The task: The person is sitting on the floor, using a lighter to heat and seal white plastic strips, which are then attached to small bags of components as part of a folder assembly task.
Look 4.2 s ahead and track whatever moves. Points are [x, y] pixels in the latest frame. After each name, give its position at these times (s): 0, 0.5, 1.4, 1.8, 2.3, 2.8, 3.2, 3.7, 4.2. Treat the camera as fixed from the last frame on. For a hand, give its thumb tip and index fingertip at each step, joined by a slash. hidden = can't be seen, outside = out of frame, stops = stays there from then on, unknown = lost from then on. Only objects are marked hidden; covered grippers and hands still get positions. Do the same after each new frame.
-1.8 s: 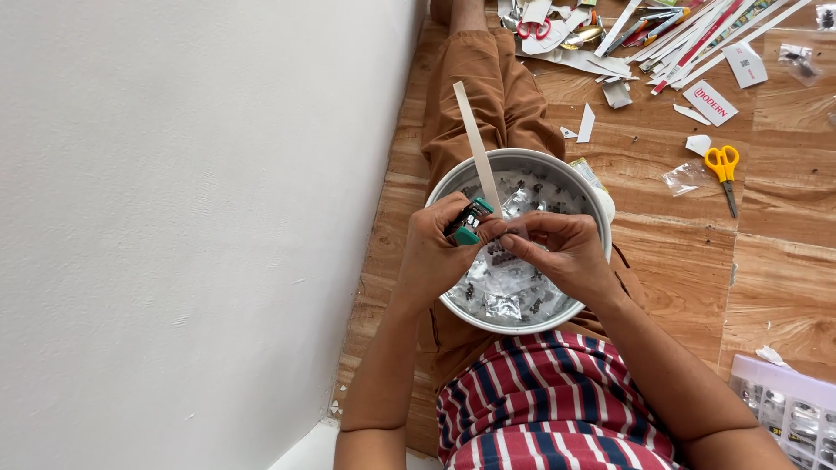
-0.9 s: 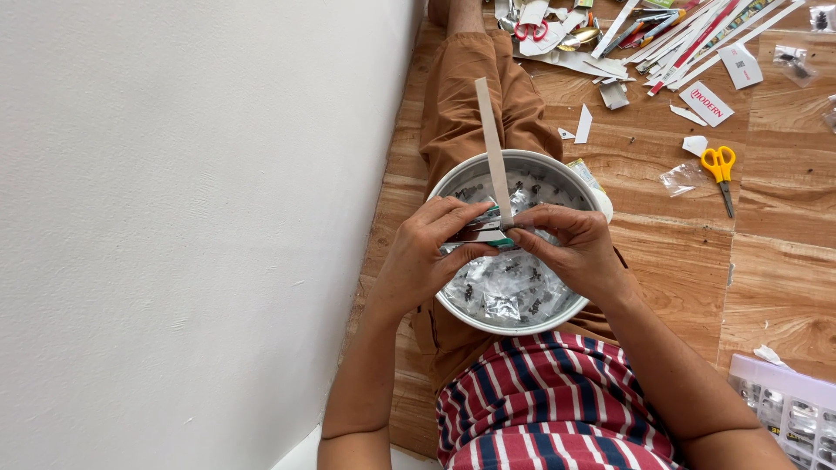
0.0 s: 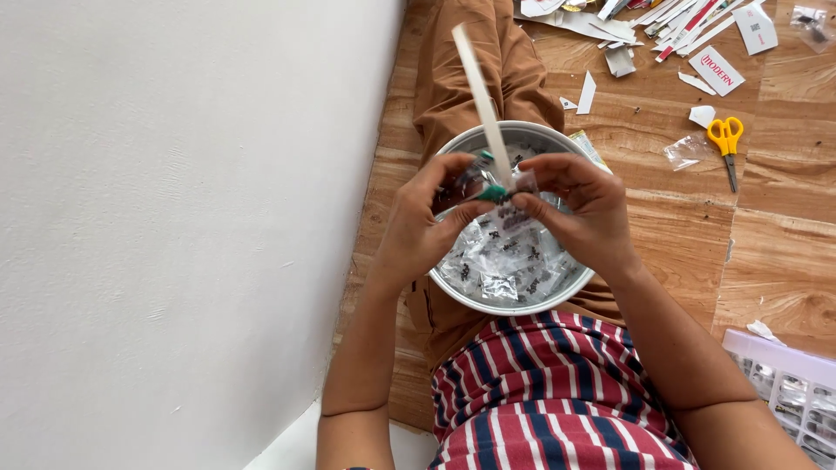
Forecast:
teal and black stapler: [473, 185] [391, 184] [441, 232] [484, 241] [471, 207] [489, 218] [450, 193] [471, 211] [464, 205]
long white cardboard strip: [483, 111] [392, 132] [488, 198] [551, 213] [509, 150] [518, 201] [469, 148] [488, 148] [467, 141]
small clear bag of dark pieces: [521, 187] [452, 215] hidden hidden hidden hidden hidden hidden hidden
small clear bag of dark pieces: hidden hidden [541, 202] [526, 209] [529, 199] [528, 218] [543, 203] [515, 211] [510, 219]
left hand: [496, 208]/[480, 160] [441, 179]/[430, 182] [483, 236]/[480, 236] [524, 253]/[521, 249] [508, 204]/[502, 203] [515, 206]/[519, 197] [490, 185]/[482, 193] [514, 214]/[498, 216] [497, 210]/[482, 219]
right hand: [511, 202]/[518, 164] [551, 251]/[532, 241] [562, 178]/[554, 177] [550, 205]/[542, 219] [544, 186]/[563, 166] [530, 198]/[527, 191] [563, 215]/[559, 220] [514, 216]/[511, 197] [501, 241]/[500, 225]

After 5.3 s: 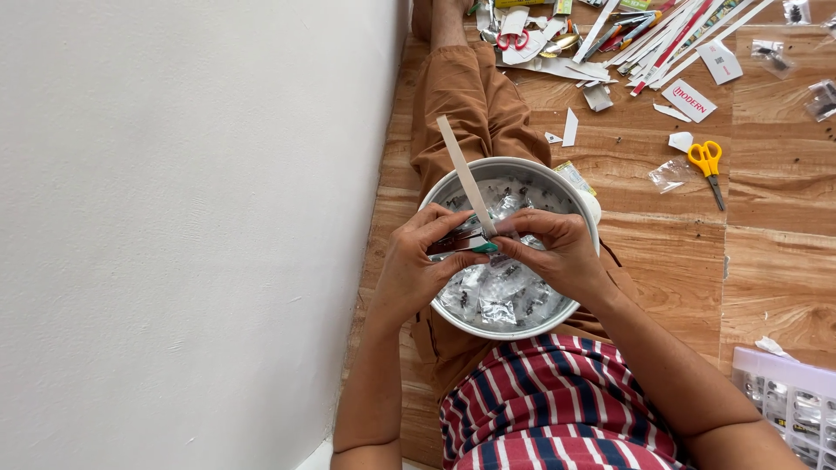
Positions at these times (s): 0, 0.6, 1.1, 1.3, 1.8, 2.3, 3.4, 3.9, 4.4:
teal and black stapler: [464, 242] [466, 239] [462, 236] [464, 235] [399, 255] [363, 266] [445, 208] [470, 245] [473, 243]
long white cardboard strip: [466, 179] [463, 201] [491, 188] [482, 165] [502, 166] [495, 166] [498, 156] [478, 177] [484, 211]
left hand: [490, 257]/[479, 211] [492, 253]/[481, 232] [486, 250]/[480, 218] [481, 248]/[478, 215] [380, 300]/[381, 303] [364, 275]/[365, 281] [448, 215]/[459, 187] [486, 257]/[482, 215] [490, 254]/[487, 228]
right hand: [494, 246]/[492, 234] [491, 260]/[487, 223] [493, 247]/[491, 214] [494, 248]/[493, 211] [512, 240]/[514, 202] [507, 243]/[509, 203] [506, 239]/[506, 229] [503, 247]/[502, 237] [499, 248]/[497, 225]

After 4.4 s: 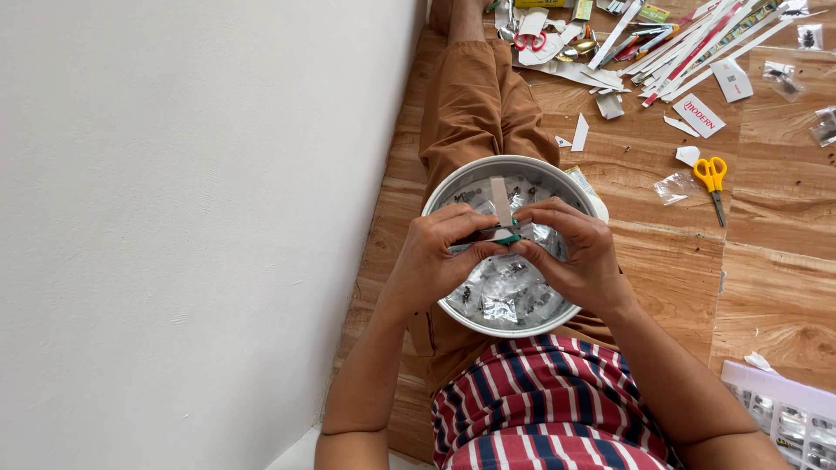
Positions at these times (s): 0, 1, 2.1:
teal and black stapler: [489, 236] [398, 232] [450, 239]
long white cardboard strip: [502, 205] [429, 181] [500, 196]
small clear bag of dark pieces: [517, 232] [454, 252] [486, 255]
small clear bag of dark pieces: hidden [545, 229] [513, 243]
left hand: [505, 249]/[504, 222] [452, 227]/[440, 229] [496, 239]/[487, 236]
right hand: [513, 244]/[513, 221] [547, 233]/[558, 216] [526, 237]/[522, 228]

